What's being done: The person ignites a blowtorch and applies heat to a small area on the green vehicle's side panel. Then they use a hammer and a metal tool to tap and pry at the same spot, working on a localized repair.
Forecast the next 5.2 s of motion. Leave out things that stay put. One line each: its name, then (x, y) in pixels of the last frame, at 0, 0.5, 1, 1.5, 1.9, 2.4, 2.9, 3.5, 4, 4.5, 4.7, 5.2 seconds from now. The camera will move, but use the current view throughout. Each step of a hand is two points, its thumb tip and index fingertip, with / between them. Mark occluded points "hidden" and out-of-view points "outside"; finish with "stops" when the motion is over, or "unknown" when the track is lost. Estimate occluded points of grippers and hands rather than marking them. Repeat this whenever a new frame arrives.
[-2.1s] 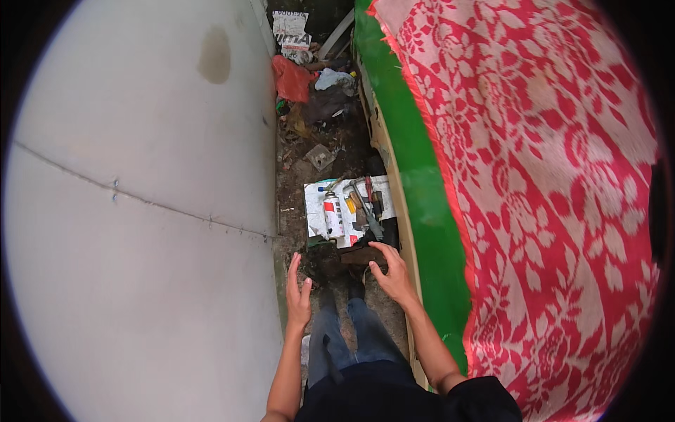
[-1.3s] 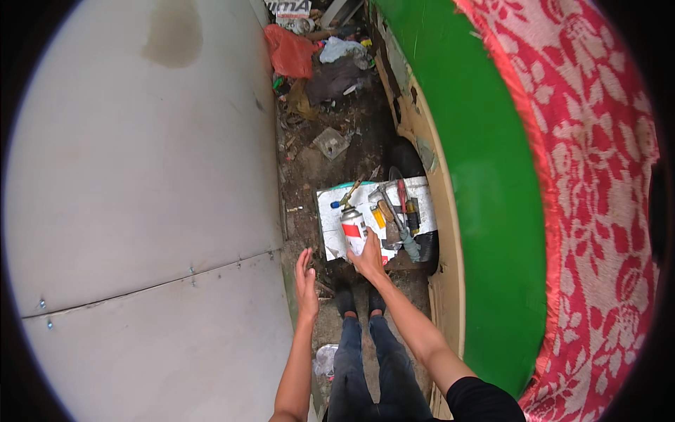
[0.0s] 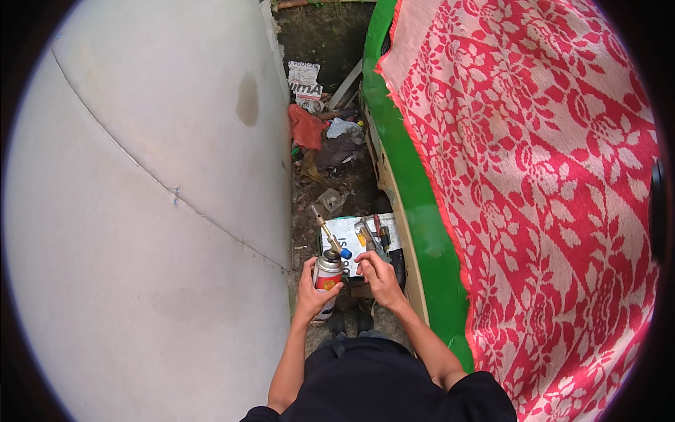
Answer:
blowtorch with white and red gas canister: (328, 276) (335, 279) (333, 284) (332, 288) (333, 290) (324, 290) (318, 282) (312, 286) (307, 282) (311, 285) (314, 285) (318, 287)
yellow lighter: (362, 239) (362, 239) (362, 239) (362, 239) (362, 239) (362, 239) (358, 241) (368, 253) (366, 228) (359, 219) (363, 219) (364, 222)
left hand: (342, 285)/(319, 260) (347, 292)/(326, 264) (343, 297)/(327, 267) (342, 301)/(325, 272) (343, 303)/(325, 276) (334, 299)/(321, 280) (328, 294)/(318, 276) (321, 303)/(321, 268) (314, 302)/(318, 264) (317, 307)/(321, 269) stops
right hand: (363, 260)/(357, 262) (360, 260)/(363, 266) (354, 267)/(363, 268) (353, 273)/(359, 267) (355, 274)/(360, 268) (368, 260)/(369, 257) (362, 245)/(363, 234) (370, 247)/(366, 252) (371, 218)/(367, 240) (364, 214)/(362, 226) (368, 216)/(369, 225) (367, 222)/(375, 226)

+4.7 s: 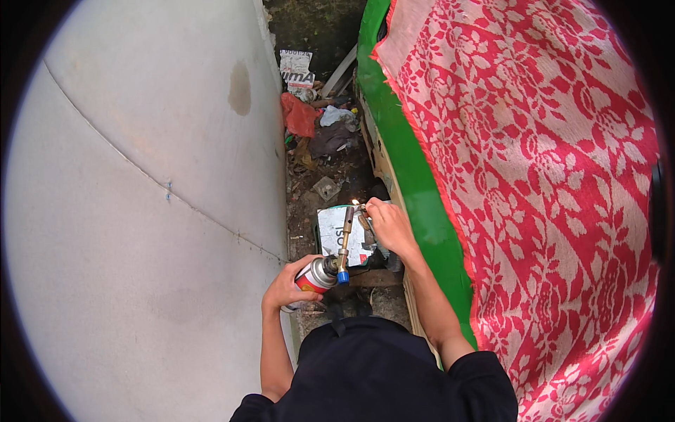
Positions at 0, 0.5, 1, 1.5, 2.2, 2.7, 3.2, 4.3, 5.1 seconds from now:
blowtorch with white and red gas canister: (315, 277) (319, 280) (319, 283) (319, 280) (330, 267) stops
yellow lighter: (364, 208) (365, 211) (367, 212) (367, 232) (366, 261) (365, 261) (366, 258) (363, 252) (365, 249)
left hand: (321, 300)/(323, 261) (324, 301)/(325, 264) (324, 303)/(325, 267) (327, 299)/(324, 264) (341, 279)/(324, 251) stops
right hand: (369, 205)/(369, 213) (368, 211)/(376, 215) (367, 218)/(378, 218) (376, 215)/(381, 220) (352, 252)/(361, 247) (349, 253)/(362, 251) (350, 251)/(360, 253) (349, 247)/(362, 251) (351, 244)/(363, 250)

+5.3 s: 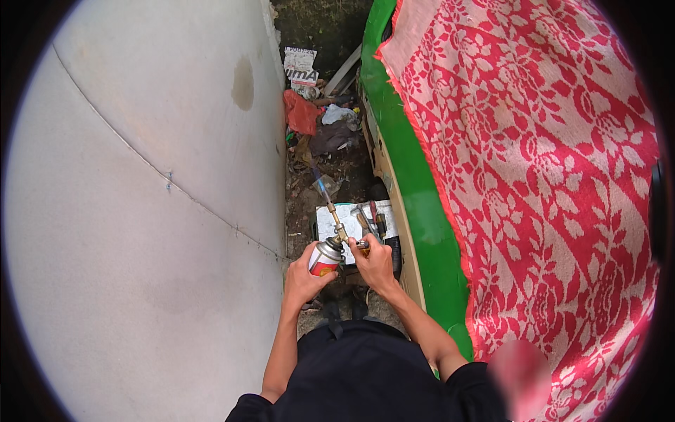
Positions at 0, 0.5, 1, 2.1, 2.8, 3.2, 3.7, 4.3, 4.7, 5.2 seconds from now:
blowtorch with white and red gas canister: (325, 260) (323, 261) (321, 270) (322, 274) (320, 275) (322, 269) (319, 274) (323, 276) (322, 279) (324, 329)
yellow lighter: (363, 245) (375, 236) (358, 246) stops
left hand: (336, 274)/(318, 244) (334, 272)/(319, 247) (331, 276)/(322, 258) (325, 276)/(319, 263) (319, 276)/(318, 265) (322, 271)/(321, 260) (318, 275)/(320, 263) (322, 276)/(323, 266) (323, 278)/(322, 262) (322, 329)/(333, 311)
right hand: (349, 240)/(362, 247) (365, 234)/(372, 237) (359, 250)/(362, 248) (370, 243)/(369, 241) (360, 228)/(359, 221) (359, 233)/(360, 225) (372, 234)/(378, 227) (363, 241)/(367, 234) (368, 241)/(370, 236) (389, 301)/(390, 297)

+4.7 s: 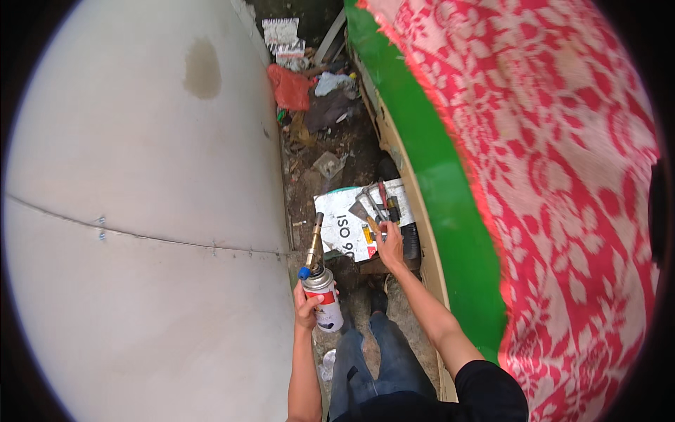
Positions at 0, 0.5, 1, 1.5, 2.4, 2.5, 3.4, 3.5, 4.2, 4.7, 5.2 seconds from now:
blowtorch with white and red gas canister: (322, 296) (326, 362) (359, 418) outside outside stops
left hand: (322, 297)/(321, 273) (322, 365)/(335, 339) (356, 421)/(369, 400) outside outside/(424, 414) outside/(426, 415) stops
right hand: (380, 232)/(382, 226) (406, 319)/(408, 313) (425, 387)/(425, 383) (471, 417)/(470, 416) outside outside outside unknown

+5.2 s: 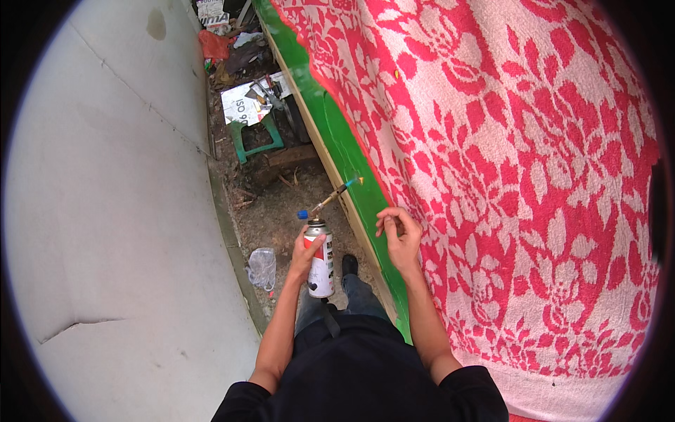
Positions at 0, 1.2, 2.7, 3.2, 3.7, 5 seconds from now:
blowtorch with white and red gas canister: (319, 255) (318, 247) (319, 246) (318, 242) (322, 248) (319, 237)
left hand: (323, 236)/(320, 229) (323, 226)/(319, 219) (321, 225)/(317, 217) (322, 220)/(318, 215) (324, 225)/(321, 219) (321, 212)/(317, 208)

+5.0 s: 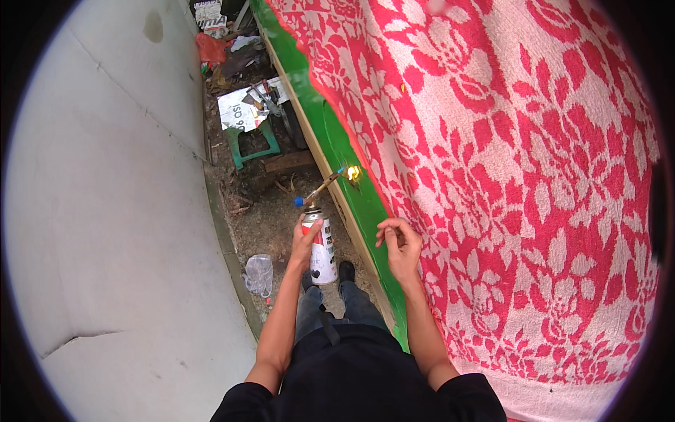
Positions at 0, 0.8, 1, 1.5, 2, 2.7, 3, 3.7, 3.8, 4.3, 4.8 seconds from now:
blowtorch with white and red gas canister: (319, 244) (321, 248) (321, 254) (324, 261) (305, 260) (305, 263) (312, 267) (317, 270) (320, 272) (314, 269) (296, 273)
left hand: (321, 219)/(316, 214) (323, 226)/(319, 221) (322, 232)/(320, 226) (326, 238)/(321, 232) (302, 240)/(304, 236) (301, 245)/(303, 242) (312, 248)/(309, 241) (318, 251)/(315, 243) (322, 253)/(318, 244) (316, 250)/(312, 242) (291, 252)/(297, 251)

